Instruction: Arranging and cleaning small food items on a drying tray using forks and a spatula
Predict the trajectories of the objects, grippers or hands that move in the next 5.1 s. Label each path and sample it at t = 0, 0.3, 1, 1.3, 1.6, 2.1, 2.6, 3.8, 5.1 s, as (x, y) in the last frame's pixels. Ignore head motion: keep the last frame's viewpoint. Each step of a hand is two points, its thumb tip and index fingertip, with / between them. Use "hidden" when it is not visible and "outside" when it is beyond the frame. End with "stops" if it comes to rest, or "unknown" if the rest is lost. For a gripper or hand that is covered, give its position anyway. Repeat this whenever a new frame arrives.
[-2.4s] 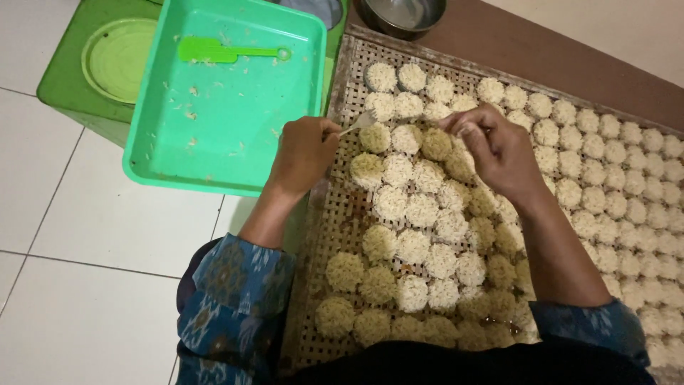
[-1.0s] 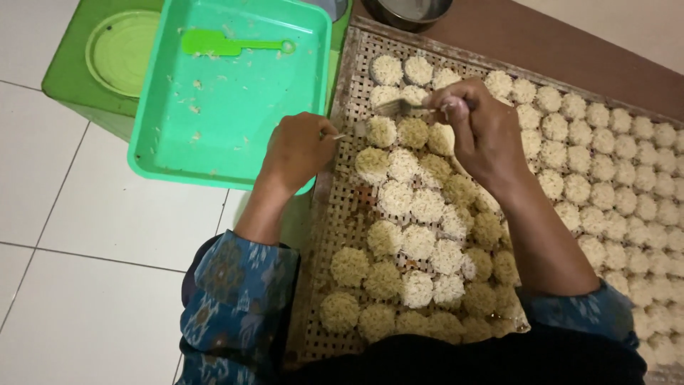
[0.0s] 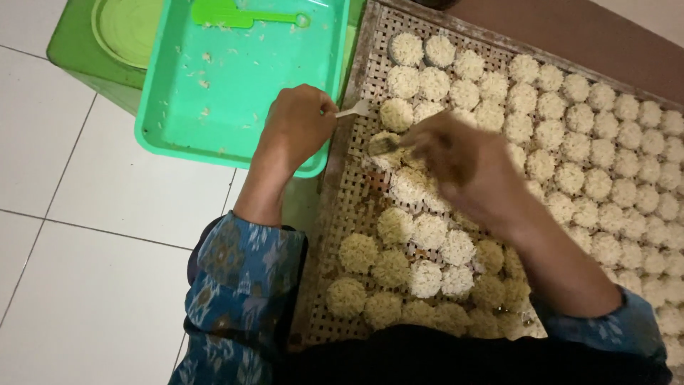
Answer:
small metal fork: (343, 113) (345, 114) (346, 131) (350, 129) (350, 129) (351, 130) (363, 129) (367, 110) (348, 106)
large metal fork: (406, 142) (405, 148) (430, 126) (441, 130) (460, 131) (439, 155) (487, 128) (480, 79) (546, 42)
left hand: (325, 116)/(332, 120) (328, 117)/(334, 122) (327, 132)/(333, 131) (328, 134)/(335, 131) (332, 133)/(336, 130) (331, 133)/(337, 132) (341, 133)/(347, 132) (349, 126)/(359, 117) (329, 123)/(340, 106)
right hand: (426, 159)/(409, 143) (413, 147)/(410, 148) (443, 113)/(439, 118) (454, 118)/(445, 121) (496, 134)/(484, 141) (475, 149)/(464, 158) (531, 128)/(516, 132) (515, 69)/(504, 73) (590, 27)/(570, 33)

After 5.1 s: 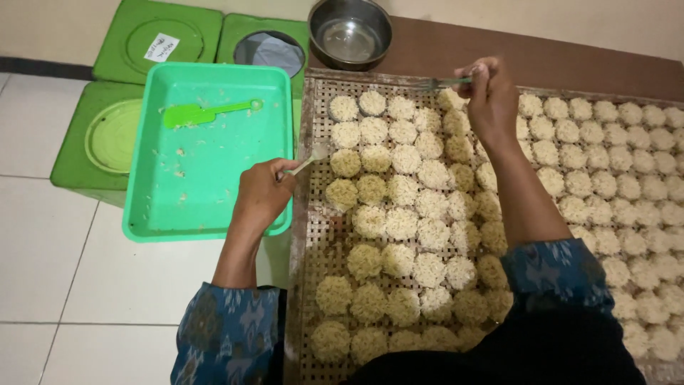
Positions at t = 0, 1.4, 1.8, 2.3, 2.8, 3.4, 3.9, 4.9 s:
lime green spatula: (207, 112) (207, 112) (207, 112) (207, 112) (207, 112) (207, 112) (216, 105) (246, 71)
small metal fork: (302, 165) (301, 125) (291, 127) (272, 129) (227, 137) (68, 189) (162, 230) hidden
large metal fork: (453, 81) (392, 74) (325, 100) (261, 140) (234, 134) (78, 187) (157, 221) (233, 266)
left hand: (288, 182)/(297, 166) (295, 151)/(300, 132) (288, 155)/(283, 126) (278, 149)/(278, 128) (248, 144)/(245, 134) (102, 180)/(101, 171) (177, 210)/(165, 196) (192, 228)/(200, 223)
right hand: (482, 64)/(470, 71) (417, 29)/(406, 42) (331, 117)/(341, 105) (283, 175)/(279, 165) (290, 132)/(279, 133) (332, 17)/(325, 24) (250, 114)/(237, 92) (266, 79)/(267, 64)

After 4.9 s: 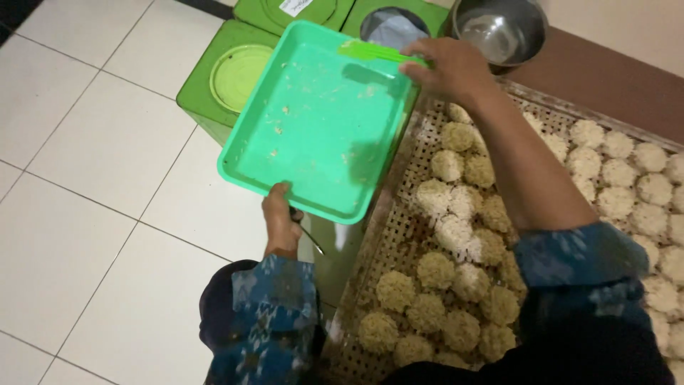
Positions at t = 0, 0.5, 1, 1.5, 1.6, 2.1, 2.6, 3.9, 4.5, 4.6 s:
turquoise plastic tray: (318, 121) (337, 83) (422, 91) (452, 100) (445, 91) (459, 87) (471, 92) (477, 107) (455, 98) (461, 98)
lime green spatula: (387, 53) (509, 54) (571, 81) (574, 51) (602, 47) (498, 54) (614, 17) (589, 116) (470, 178) (448, 181)
large metal fork: (306, 233) (302, 226) (342, 228) (375, 231) (381, 231) (392, 231) (394, 228) (376, 230) (379, 227) (383, 228)
left hand: (283, 186)/(290, 184) (284, 178)/(286, 178) (338, 181)/(337, 164) (372, 185)/(364, 162) (373, 186)/(367, 169) (385, 185)/(378, 172) (390, 184)/(386, 163) (376, 150)/(369, 135) (352, 141)/(347, 136) (356, 141)/(352, 138)
right hand: (405, 66)/(407, 52) (525, 71)/(536, 53) (598, 94)/(593, 85) (576, 88)/(580, 70) (595, 85)/(591, 78) (500, 83)/(503, 89) (605, 48)/(602, 59) (628, 113)/(628, 121) (479, 191)/(481, 188) (459, 194)/(466, 191)

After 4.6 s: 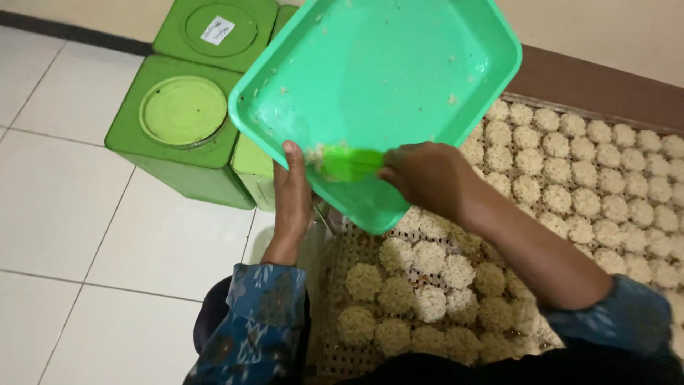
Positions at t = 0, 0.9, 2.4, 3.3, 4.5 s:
turquoise plastic tray: (374, 86) (393, 94) (278, 80) (350, 93) (223, 72)
lime green spatula: (369, 163) (370, 105) (465, 104) (414, 159) (446, 99)
large metal fork: (322, 218) (325, 222) (266, 220) (289, 223) (232, 208)
left hand: (280, 135)/(280, 135) (295, 138)/(299, 140) (203, 137)/(214, 140) (251, 133)/(259, 137) (154, 133)/(167, 146)
right hand: (384, 175)/(391, 172) (394, 125)/(383, 130) (486, 118)/(481, 104) (442, 172)/(430, 166) (466, 118)/(455, 113)

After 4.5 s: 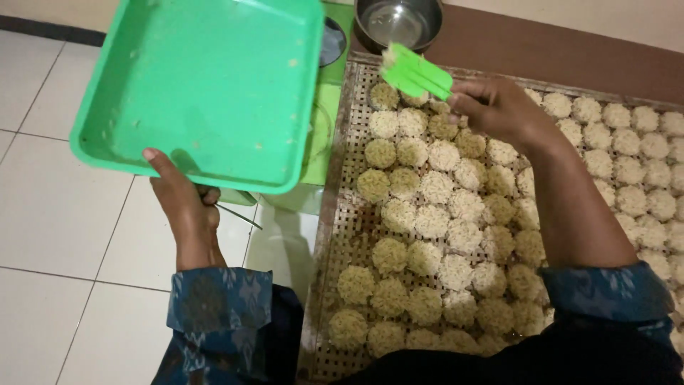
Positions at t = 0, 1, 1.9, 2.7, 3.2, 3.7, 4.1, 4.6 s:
turquoise plastic tray: (205, 80) (256, 105) (257, 116) stops
lime green spatula: (433, 81) (428, 90) (299, 133) (294, 136) stops
small metal fork: hidden hidden (212, 199) (303, 103) (340, 96) (355, 99) (363, 109) (362, 104)
large metal fork: (231, 213) (270, 211) (214, 194) (331, 120) (477, 56) (480, 53) (448, 76) (430, 83)
left hand: (144, 148)/(163, 159) (217, 155)/(233, 171) (209, 186)/(207, 184) (314, 94)/(322, 107) (334, 112)/(345, 115) (345, 113)/(353, 101) (353, 121)/(357, 115) (351, 115)/(355, 108)
right hand: (455, 99)/(444, 95) (445, 99)/(442, 92) (300, 129)/(291, 109) (363, 131)/(355, 124) (489, 73)/(491, 64) (506, 48)/(512, 47) (474, 62)/(465, 61) (446, 74)/(439, 76)

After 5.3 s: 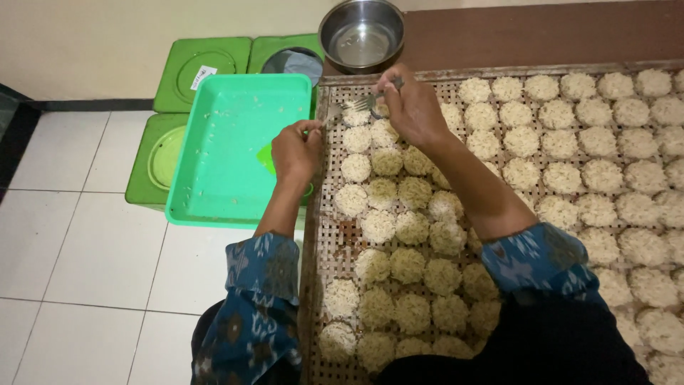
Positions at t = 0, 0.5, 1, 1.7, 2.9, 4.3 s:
small metal fork: (324, 122) (328, 121) (355, 120) (225, 164) (214, 174) (161, 163)
large metal fork: (378, 94) (397, 80) (409, 88) (290, 102) (278, 84) (286, 98)
left hand: (315, 135)/(320, 125) (319, 134)/(326, 127) (343, 135)/(348, 131) (215, 181)/(224, 172) (207, 198)/(219, 186) (152, 182)/(151, 188)
right hand: (387, 85)/(384, 88) (413, 58)/(405, 67) (424, 76)/(418, 83) (290, 86)/(296, 91) (285, 59)/(284, 67) (296, 81)/(294, 85)

